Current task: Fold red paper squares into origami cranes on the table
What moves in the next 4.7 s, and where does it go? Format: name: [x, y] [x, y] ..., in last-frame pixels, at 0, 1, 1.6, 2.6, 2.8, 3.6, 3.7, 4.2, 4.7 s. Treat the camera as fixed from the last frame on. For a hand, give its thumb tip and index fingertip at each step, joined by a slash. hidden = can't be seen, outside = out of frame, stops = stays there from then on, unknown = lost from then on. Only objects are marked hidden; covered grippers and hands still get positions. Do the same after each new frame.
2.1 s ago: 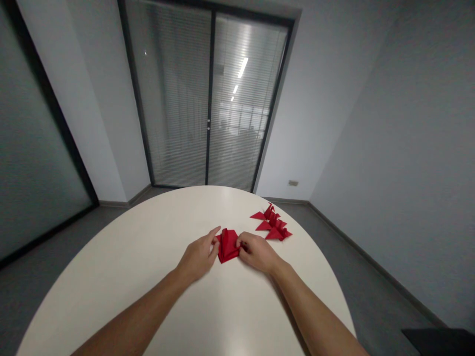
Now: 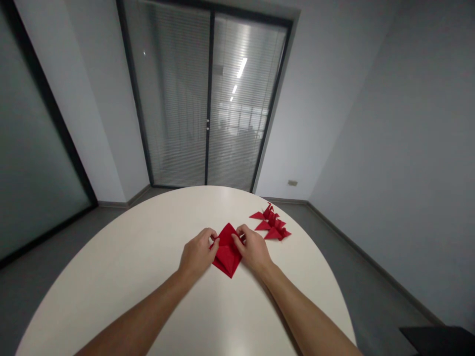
partly folded red paper: [228, 251] [227, 257] [228, 266] [227, 258] [227, 256] [228, 251] stops
left hand: [215, 239]/[215, 239] [217, 242]/[220, 241] [222, 247]/[227, 239] [221, 254]/[228, 251] [221, 256]/[230, 253] [227, 270]/[233, 249] [226, 269]/[234, 249] [225, 266]/[233, 255] [224, 264]/[232, 254]
right hand: [235, 235]/[237, 236] [231, 238]/[229, 234] [231, 238]/[232, 239] [232, 251]/[226, 233] [232, 250]/[226, 237] [232, 257]/[229, 233] [232, 258]/[228, 235] [231, 257]/[232, 235] [230, 257]/[233, 234]

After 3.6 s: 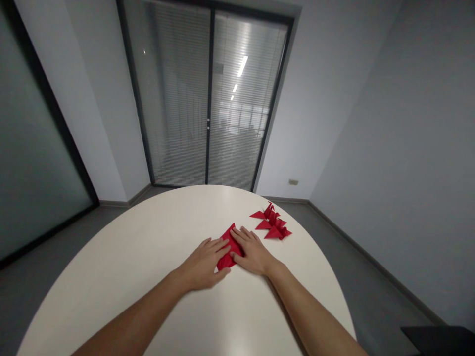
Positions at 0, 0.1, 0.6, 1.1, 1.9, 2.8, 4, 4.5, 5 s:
partly folded red paper: [229, 250] [229, 250] [229, 249] [229, 247] [227, 246] stops
left hand: [227, 269]/[234, 248] [227, 269]/[234, 248] [226, 265]/[233, 254] [224, 264]/[232, 254] [219, 252]/[226, 242] [220, 255]/[226, 247] [220, 247]/[222, 246] [217, 238]/[216, 236] [218, 250]/[225, 241]
right hand: [233, 256]/[230, 232] [233, 257]/[228, 234] [232, 256]/[232, 234] [230, 256]/[233, 233] [234, 247]/[230, 231] [231, 262]/[226, 241] [237, 240]/[233, 237] [234, 248]/[228, 236] [229, 262]/[224, 244]

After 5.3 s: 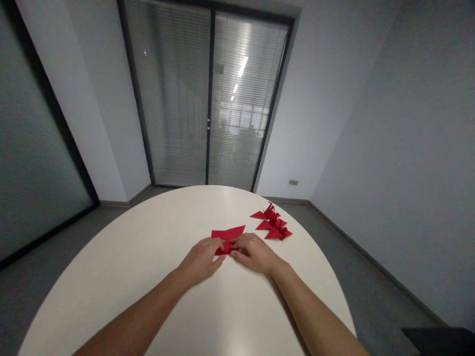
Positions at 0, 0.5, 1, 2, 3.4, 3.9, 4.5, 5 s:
left hand: [224, 256]/[224, 253] [219, 249]/[222, 250] [222, 252]/[228, 252] [221, 258]/[233, 254] [218, 246]/[222, 246] [218, 246]/[221, 248] [222, 248]/[221, 245] [223, 255]/[226, 246]
right hand: [233, 253]/[229, 253] [235, 245]/[235, 249] [233, 245]/[232, 245] [233, 254]/[228, 241] [233, 253]/[228, 252] [233, 257]/[226, 250] [233, 253]/[223, 249] [231, 257]/[228, 249]

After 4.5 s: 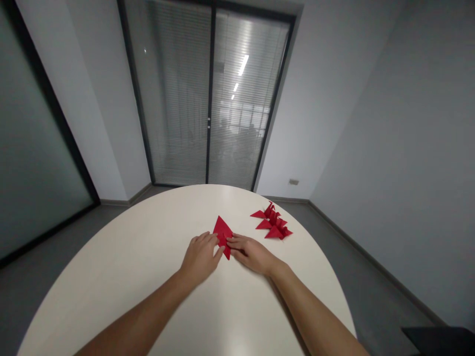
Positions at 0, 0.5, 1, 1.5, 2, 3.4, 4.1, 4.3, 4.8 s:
partly folded red paper: [223, 238] [224, 239] [225, 241] [225, 243] [224, 245] [226, 245] [227, 248] stops
left hand: [221, 247]/[220, 244] [222, 255]/[225, 246] [223, 255]/[225, 248] [223, 252]/[222, 233] [215, 250]/[221, 231] [210, 239]/[210, 241] [212, 240]/[211, 241] [214, 238]/[213, 240] [218, 240]/[221, 240]
right hand: [231, 252]/[222, 248] [230, 257]/[227, 249] [230, 255]/[224, 238] [232, 249]/[228, 235] [236, 251]/[229, 244] [237, 238]/[240, 237] [237, 238]/[239, 241] [235, 237]/[238, 241] [232, 242]/[231, 220]

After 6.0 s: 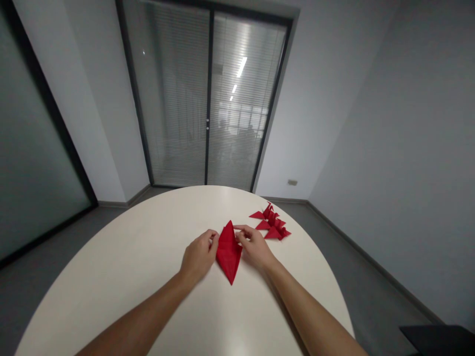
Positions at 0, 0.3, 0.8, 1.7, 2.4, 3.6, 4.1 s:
partly folded red paper: [229, 252] [228, 252] [229, 256] [226, 251] [226, 247] [220, 245] [224, 243]
left hand: [216, 236]/[218, 239] [217, 242]/[220, 238] [221, 249]/[226, 245] [227, 256]/[226, 241] [224, 260]/[229, 249] [219, 251]/[224, 237] [221, 259]/[222, 238]
right hand: [238, 233]/[232, 229] [237, 240]/[233, 229] [237, 246]/[229, 236] [229, 257]/[227, 236] [234, 251]/[225, 239] [222, 258]/[219, 238] [232, 250]/[224, 234]

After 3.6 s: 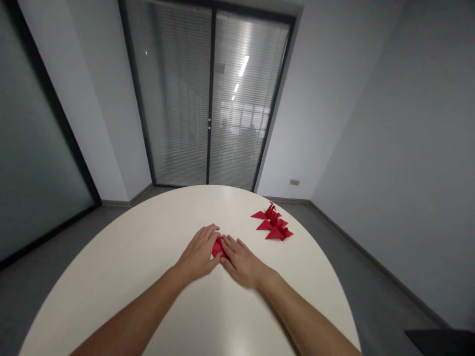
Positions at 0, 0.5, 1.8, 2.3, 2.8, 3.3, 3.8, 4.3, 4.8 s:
left hand: [219, 253]/[224, 238] [220, 261]/[222, 240] [216, 245]/[216, 251] [214, 245]/[216, 246] [215, 250]/[219, 242] [217, 251]/[225, 247] [218, 248]/[222, 249] [215, 244]/[223, 245] [222, 257]/[226, 258]
right hand: [221, 260]/[219, 239] [231, 252]/[224, 236] [237, 248]/[234, 248] [237, 249]/[236, 249] [238, 251]/[228, 240] [235, 252]/[228, 249] [232, 251]/[228, 249] [235, 250]/[229, 234] [242, 257]/[232, 249]

